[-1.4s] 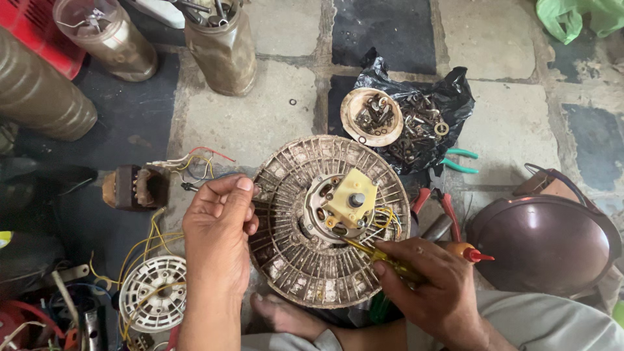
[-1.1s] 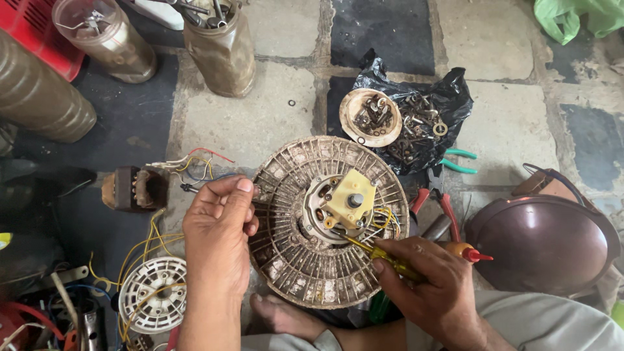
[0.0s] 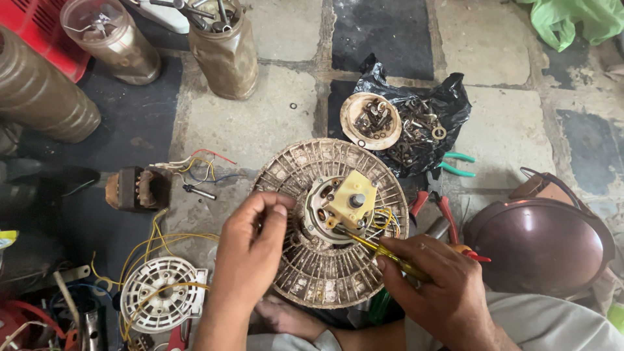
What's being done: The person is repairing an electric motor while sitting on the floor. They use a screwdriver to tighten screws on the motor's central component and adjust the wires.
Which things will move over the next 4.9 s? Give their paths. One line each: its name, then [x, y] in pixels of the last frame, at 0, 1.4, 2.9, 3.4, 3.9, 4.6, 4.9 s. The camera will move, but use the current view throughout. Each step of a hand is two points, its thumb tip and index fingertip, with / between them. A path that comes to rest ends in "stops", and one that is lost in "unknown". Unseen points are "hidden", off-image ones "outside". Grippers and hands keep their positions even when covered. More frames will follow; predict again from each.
yellow-handled screwdriver: [386, 254] [382, 252] [380, 249] [379, 249] [383, 250] [390, 214] [355, 202]
left hand: [281, 210]/[289, 209] [336, 225]/[313, 216] [332, 228]/[324, 217] [326, 237]/[324, 221] [316, 224]/[317, 217] [330, 219]/[315, 214] [330, 219]/[314, 211]
right hand: [385, 262]/[387, 240] [377, 258]/[379, 238] [378, 257]/[378, 237] [377, 259]/[379, 236] [382, 259]/[381, 233] [391, 223]/[411, 171] [360, 209]/[368, 154]

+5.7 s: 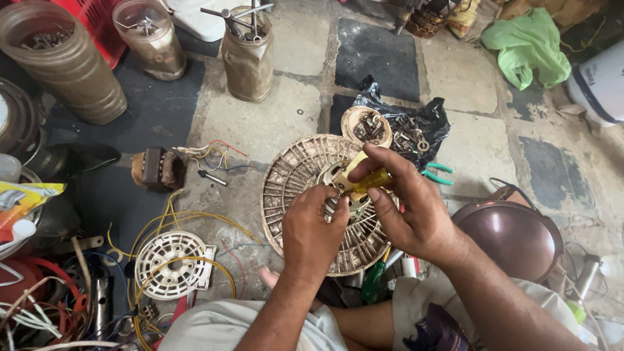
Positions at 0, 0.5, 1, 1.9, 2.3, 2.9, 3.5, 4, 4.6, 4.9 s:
yellow-handled screwdriver: [369, 182] [362, 183] [368, 177] [375, 182] [368, 182] [369, 186] [366, 180] [367, 181] [415, 180] [431, 178]
left hand: [344, 201]/[333, 197] [345, 201]/[334, 194] [345, 203]/[335, 197] [319, 205]/[322, 195] [321, 203]/[323, 193] [344, 204]/[332, 198] [344, 200]/[335, 203] [344, 201]/[335, 204] [331, 199]/[328, 190] [327, 176]/[316, 168]
right hand: [373, 191]/[370, 144] [357, 194]/[357, 150] [364, 184]/[366, 139] [361, 192]/[363, 149] [366, 189]/[365, 148] [359, 188]/[363, 153] [370, 191]/[371, 147] [371, 188]/[373, 144] [431, 177]/[446, 138] [409, 172]/[406, 161]

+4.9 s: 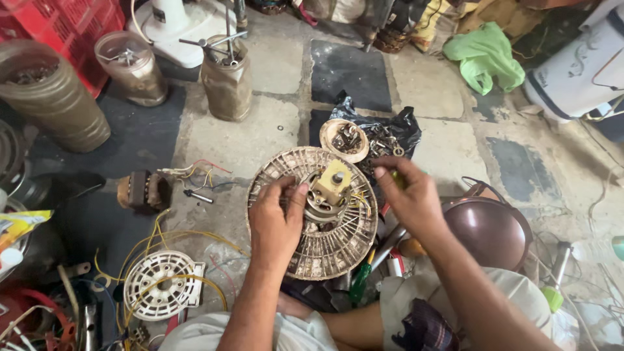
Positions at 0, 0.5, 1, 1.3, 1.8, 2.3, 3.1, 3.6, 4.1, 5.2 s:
yellow-handled screwdriver: [398, 179] [357, 216] [316, 255] [324, 257] [337, 262] [351, 266] [393, 305] [360, 272] [356, 288] [371, 261]
fan motor with cream gearbox: [329, 190] [329, 190] [329, 190] [329, 190] [335, 190] [329, 191] [320, 176] [303, 188] [299, 192] [321, 185]
left hand: [302, 184]/[291, 179] [197, 189]/[206, 187] [207, 181]/[205, 166] [181, 170]/[187, 171] [111, 203]/[151, 206] [259, 194]/[259, 181] [345, 200]/[308, 164] [318, 219]/[304, 171] [303, 213]/[299, 169] [346, 197]/[299, 169]
right hand: [378, 176]/[375, 166] [385, 185]/[378, 179] [305, 253]/[300, 232] [280, 230]/[281, 205] [273, 216]/[272, 206] [330, 259]/[329, 247] [393, 240]/[377, 233] [368, 236]/[356, 233] [380, 216]/[362, 253] [377, 203]/[354, 199]

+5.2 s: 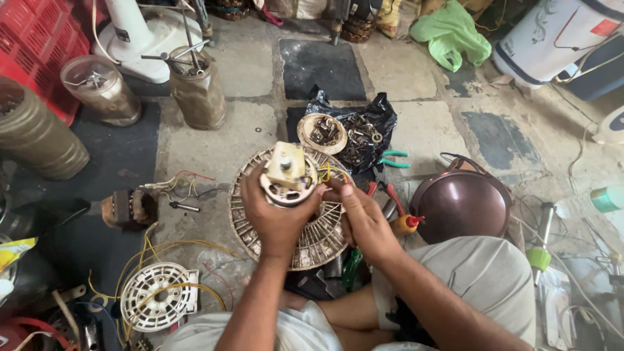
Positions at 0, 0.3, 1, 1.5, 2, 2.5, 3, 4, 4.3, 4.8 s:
yellow-handled screwdriver: [354, 246] [358, 239] [357, 221] [432, 281] [420, 281] [409, 280] [398, 280] [396, 277] [393, 261] [367, 232]
fan motor with cream gearbox: [289, 176] [313, 186] [300, 193] [308, 199] stops
left hand: [318, 186]/[268, 165] [332, 202]/[292, 188] [310, 233]/[289, 219] [263, 243]/[269, 231] [336, 280]/[345, 272] [313, 270]/[317, 264] [273, 223]/[271, 217] [277, 216]/[275, 209] [279, 216]/[279, 210] [284, 219]/[282, 209]
right hand: [350, 188]/[330, 189] [338, 182]/[325, 183] [322, 175]/[311, 170] [438, 225]/[427, 225] [374, 310]/[369, 290] [390, 248]/[393, 243] [385, 236]/[388, 234] [383, 235]/[385, 232] [376, 222]/[375, 216] [302, 207]/[313, 176]

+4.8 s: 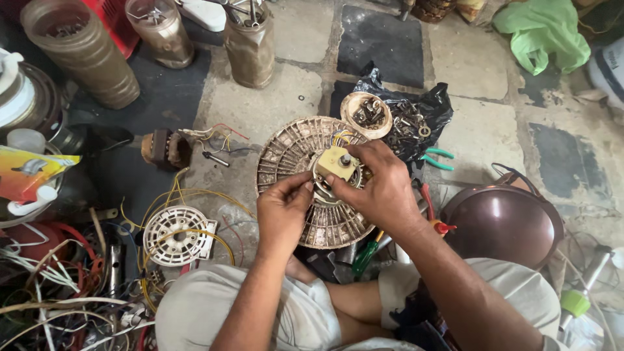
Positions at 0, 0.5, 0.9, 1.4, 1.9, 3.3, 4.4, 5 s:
yellow-handled screwdriver: [390, 218] [364, 176] [365, 178] [365, 178] [364, 178] [404, 244] [365, 171] [344, 166]
left hand: [309, 186]/[309, 176] [310, 186]/[308, 180] [312, 185]/[312, 181] [313, 189]/[311, 186] [320, 195]/[311, 180] [323, 189]/[318, 175] [320, 186]/[310, 179] [314, 185]/[309, 178]
right hand: [330, 178]/[347, 148] [331, 176]/[350, 153] [331, 175]/[348, 153] [330, 177]/[348, 155] [331, 178]/[346, 152] [394, 248]/[390, 212] [370, 178]/[383, 141] [347, 171]/[353, 132]

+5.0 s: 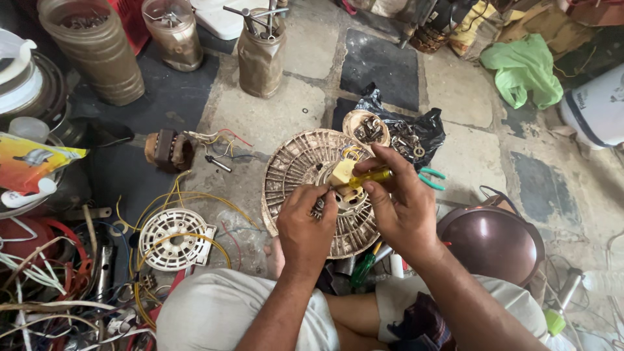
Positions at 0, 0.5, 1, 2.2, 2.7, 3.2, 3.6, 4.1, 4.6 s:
yellow-handled screwdriver: [367, 178] [362, 172] [359, 176] [347, 174] [350, 169] [352, 171] [350, 170] [348, 167] hidden
left hand: [331, 195]/[326, 188] [331, 195]/[325, 185] [331, 197]/[325, 187] [333, 196]/[325, 186] [331, 196]/[324, 187] [332, 196]/[323, 188] [333, 196]/[324, 187] [362, 220]/[311, 167] [368, 196]/[334, 158]
right hand: [368, 183]/[378, 146] [354, 180]/[365, 143] [345, 181]/[357, 147] [336, 179]/[339, 153] [349, 172]/[350, 133] [347, 177]/[345, 138] [349, 177]/[344, 137] [351, 175]/[348, 140] [443, 207]/[419, 209]

